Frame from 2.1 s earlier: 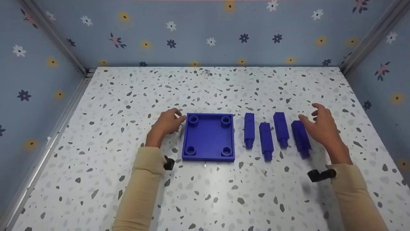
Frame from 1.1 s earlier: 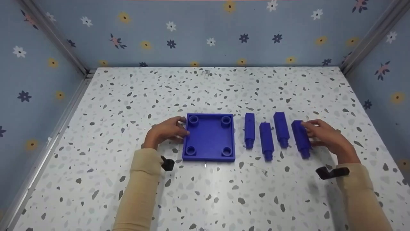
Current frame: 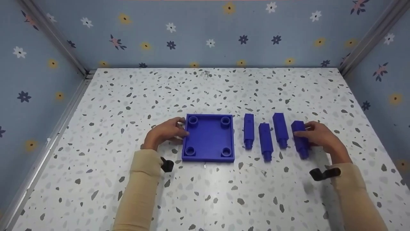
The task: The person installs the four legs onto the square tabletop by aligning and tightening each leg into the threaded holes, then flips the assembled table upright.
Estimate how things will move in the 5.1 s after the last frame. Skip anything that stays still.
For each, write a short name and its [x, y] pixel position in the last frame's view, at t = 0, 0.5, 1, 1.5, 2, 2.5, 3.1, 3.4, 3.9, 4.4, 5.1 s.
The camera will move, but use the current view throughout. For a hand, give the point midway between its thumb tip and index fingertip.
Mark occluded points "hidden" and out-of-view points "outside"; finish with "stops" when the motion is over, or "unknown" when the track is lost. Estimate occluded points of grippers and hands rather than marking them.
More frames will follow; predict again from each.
purple square table leg: [300, 139] [302, 138] [303, 131] [297, 124] [289, 119] [277, 115] [260, 112] [251, 111] [235, 110] [224, 111] [210, 111]
right hand: [293, 127] [298, 125] [300, 118] [295, 111] [286, 106] [275, 103] [258, 100] [248, 99] [232, 100] [220, 102] [207, 101]

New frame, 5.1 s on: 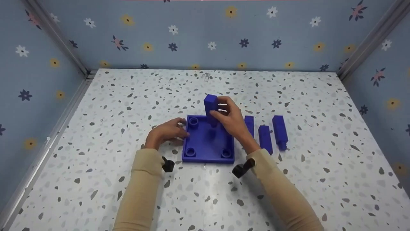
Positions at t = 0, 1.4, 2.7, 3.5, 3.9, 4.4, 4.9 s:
purple square table leg: [211, 112] [194, 112] stops
right hand: [208, 103] [192, 103] [189, 102] [187, 98] [187, 99] [188, 99] [189, 96]

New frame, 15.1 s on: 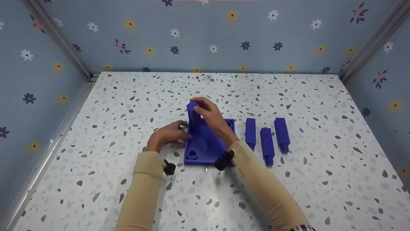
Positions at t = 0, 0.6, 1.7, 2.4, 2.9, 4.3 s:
right hand: [189, 101] [189, 103] [188, 103] [188, 103] [189, 103] [219, 105]

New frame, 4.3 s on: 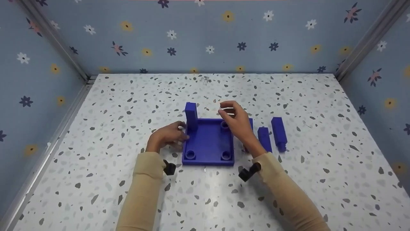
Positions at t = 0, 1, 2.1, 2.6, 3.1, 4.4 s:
right hand: [216, 105] [246, 103] [273, 107] [279, 109] [278, 114] [277, 119]

